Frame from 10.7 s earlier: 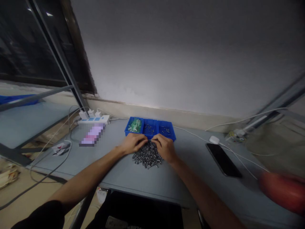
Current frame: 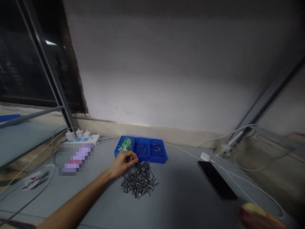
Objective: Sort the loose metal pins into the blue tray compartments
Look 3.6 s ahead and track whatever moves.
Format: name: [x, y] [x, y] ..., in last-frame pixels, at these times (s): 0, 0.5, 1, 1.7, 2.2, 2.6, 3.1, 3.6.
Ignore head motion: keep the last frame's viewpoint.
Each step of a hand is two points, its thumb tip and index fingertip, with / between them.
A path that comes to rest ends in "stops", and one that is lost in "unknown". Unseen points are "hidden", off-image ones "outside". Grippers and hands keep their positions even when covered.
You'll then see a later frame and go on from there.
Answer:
left hand: [138, 160]/[137, 161] [138, 159]/[137, 160] [138, 158]/[138, 157] [141, 162]/[139, 165] [140, 162]/[140, 155] [139, 161]/[140, 161] stops

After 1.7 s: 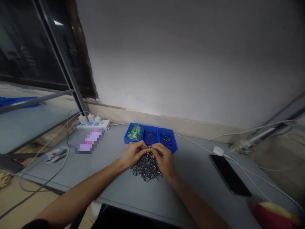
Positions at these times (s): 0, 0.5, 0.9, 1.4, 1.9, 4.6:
left hand: [150, 149]/[148, 152] [150, 149]/[149, 143] [148, 148]/[149, 148] [148, 148]/[149, 148] [148, 149]/[150, 149] [145, 155]/[146, 153]
right hand: [151, 148]/[148, 150] [150, 148]/[149, 151] [152, 149]/[149, 149] [154, 148]/[151, 151] [153, 148]/[150, 151] [140, 156]/[142, 162]

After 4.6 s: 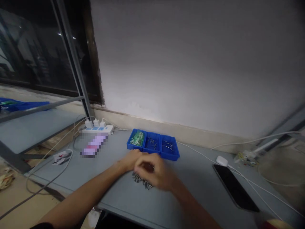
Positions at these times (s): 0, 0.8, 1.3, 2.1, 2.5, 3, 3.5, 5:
small metal pin: hidden [152, 157] [152, 156] [152, 157] [152, 157] [159, 153] [169, 143] hidden
left hand: [147, 161]/[148, 159] [150, 157]/[150, 157] [151, 157]/[152, 159] [151, 157]/[151, 158] [150, 157]/[151, 159] [149, 154]/[150, 155] [148, 159]/[148, 158] [151, 158]/[152, 159]
right hand: [143, 161]/[145, 167] [155, 156]/[153, 159] [155, 156]/[152, 158] [155, 156]/[153, 159] [154, 156]/[152, 158] [162, 152]/[158, 153] [173, 146]/[169, 143] [154, 156]/[152, 159]

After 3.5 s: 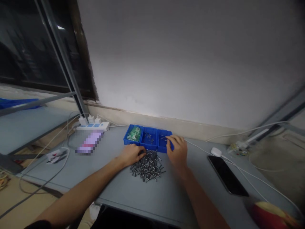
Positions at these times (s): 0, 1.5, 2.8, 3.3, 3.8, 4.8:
right hand: [169, 140]/[165, 137] [151, 151]/[149, 153] [150, 150]/[149, 154] [153, 148]/[152, 151] [151, 149]/[151, 153] [150, 155]/[149, 155]

